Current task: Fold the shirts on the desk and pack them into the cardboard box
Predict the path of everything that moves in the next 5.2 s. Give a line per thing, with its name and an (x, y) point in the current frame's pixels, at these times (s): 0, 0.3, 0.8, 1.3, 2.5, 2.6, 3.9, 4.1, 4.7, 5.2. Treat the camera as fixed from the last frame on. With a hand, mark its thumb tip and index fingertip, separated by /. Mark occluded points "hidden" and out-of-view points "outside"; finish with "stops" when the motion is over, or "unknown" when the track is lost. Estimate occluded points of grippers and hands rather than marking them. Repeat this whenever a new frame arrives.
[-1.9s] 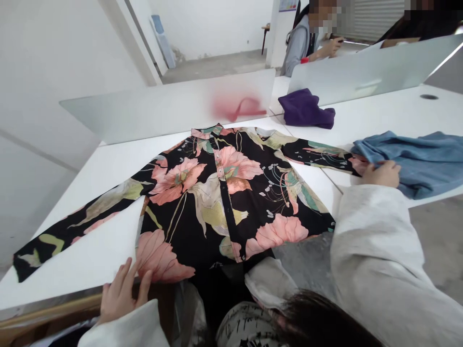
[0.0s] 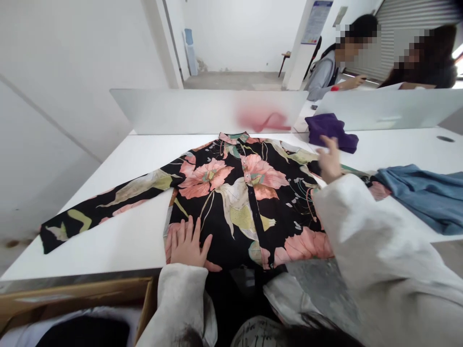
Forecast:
black floral shirt: (252, 198) (252, 198) (252, 198) (252, 198) (252, 198) (252, 198) (244, 198) (244, 195) stops
left hand: (207, 236)/(197, 218) (207, 237)/(199, 219) (213, 241)/(202, 223) (179, 284)/(171, 286) (178, 295)/(189, 306) (185, 295)/(196, 305) (262, 258)/(258, 231) (264, 261)/(261, 234) stops
right hand: (318, 147)/(321, 136) (189, 164)/(186, 157) (177, 169)/(181, 160) (177, 166)/(181, 158) (184, 154)/(183, 153) (183, 154)/(181, 152) (361, 179)/(364, 185) (355, 180)/(357, 183) (368, 188)/(389, 192) (390, 168)/(408, 161)

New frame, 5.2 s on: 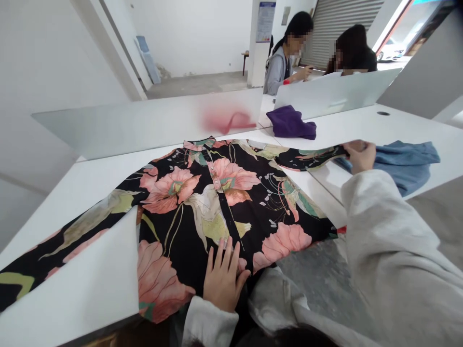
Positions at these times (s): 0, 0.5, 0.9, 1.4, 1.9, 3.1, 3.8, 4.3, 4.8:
left hand: (246, 269)/(239, 244) (210, 252)/(212, 232) (188, 244)/(195, 229) (189, 243)/(197, 228) (186, 244)/(196, 228) (187, 244)/(194, 228) (234, 163)/(238, 149) (261, 147)/(263, 147) (258, 146)/(255, 142)
right hand: (345, 150)/(357, 141) (232, 174)/(220, 158) (247, 172)/(240, 167) (268, 162)/(265, 157) (273, 160)/(271, 161) (263, 167)/(260, 159) (262, 165)/(261, 157) (265, 161)/(265, 153) (264, 162)/(264, 155)

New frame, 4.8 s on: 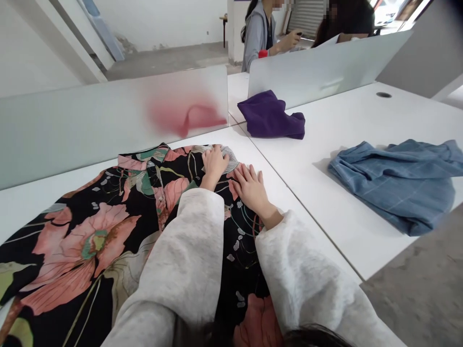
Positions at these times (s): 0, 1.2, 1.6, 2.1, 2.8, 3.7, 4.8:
black floral shirt: (174, 231) (173, 226) (172, 226) (171, 227) (173, 225) (163, 272) hidden
left hand: (226, 154)/(223, 147) (228, 151)/(234, 147) (228, 153)/(230, 143) (238, 162)/(242, 159) (239, 157)/(242, 152) (160, 216)/(170, 199) unknown
right hand: (233, 182)/(234, 169) (234, 181)/(231, 175) (243, 174)/(238, 169) (248, 169)/(249, 174) (255, 171)/(251, 169) (236, 182)/(237, 169) (238, 184)/(234, 176)

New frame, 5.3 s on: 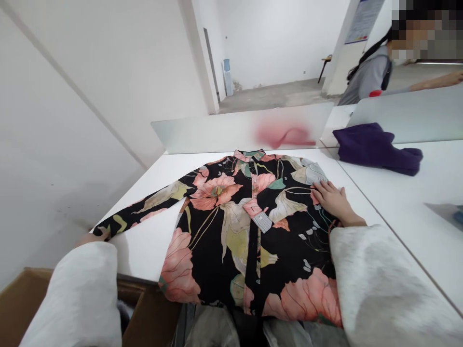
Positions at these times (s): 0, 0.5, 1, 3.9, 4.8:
right hand: (315, 191)/(313, 184) (316, 190)/(313, 184) (317, 188)/(311, 186) (257, 243)/(248, 223) (253, 253)/(246, 220)

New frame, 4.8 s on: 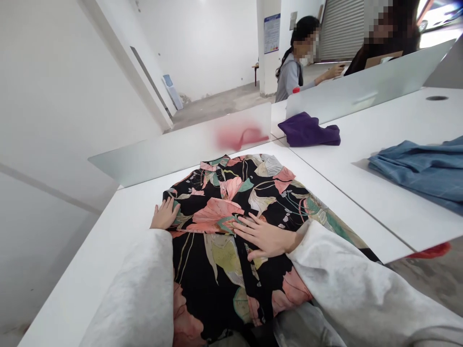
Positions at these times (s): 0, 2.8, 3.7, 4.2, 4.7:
right hand: (248, 261)/(232, 231) (322, 208)/(317, 202) (220, 173)/(220, 173) (214, 167)/(216, 164) (213, 163)/(212, 163)

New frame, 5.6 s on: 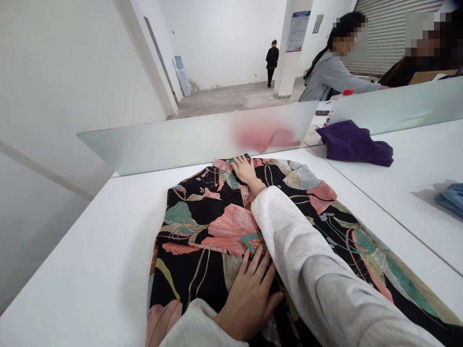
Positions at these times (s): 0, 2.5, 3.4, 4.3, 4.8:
black floral shirt: (257, 239) (256, 242) (267, 259) (276, 280) (298, 329)
right hand: (232, 165)/(233, 158) outside/(449, 330) outside outside outside

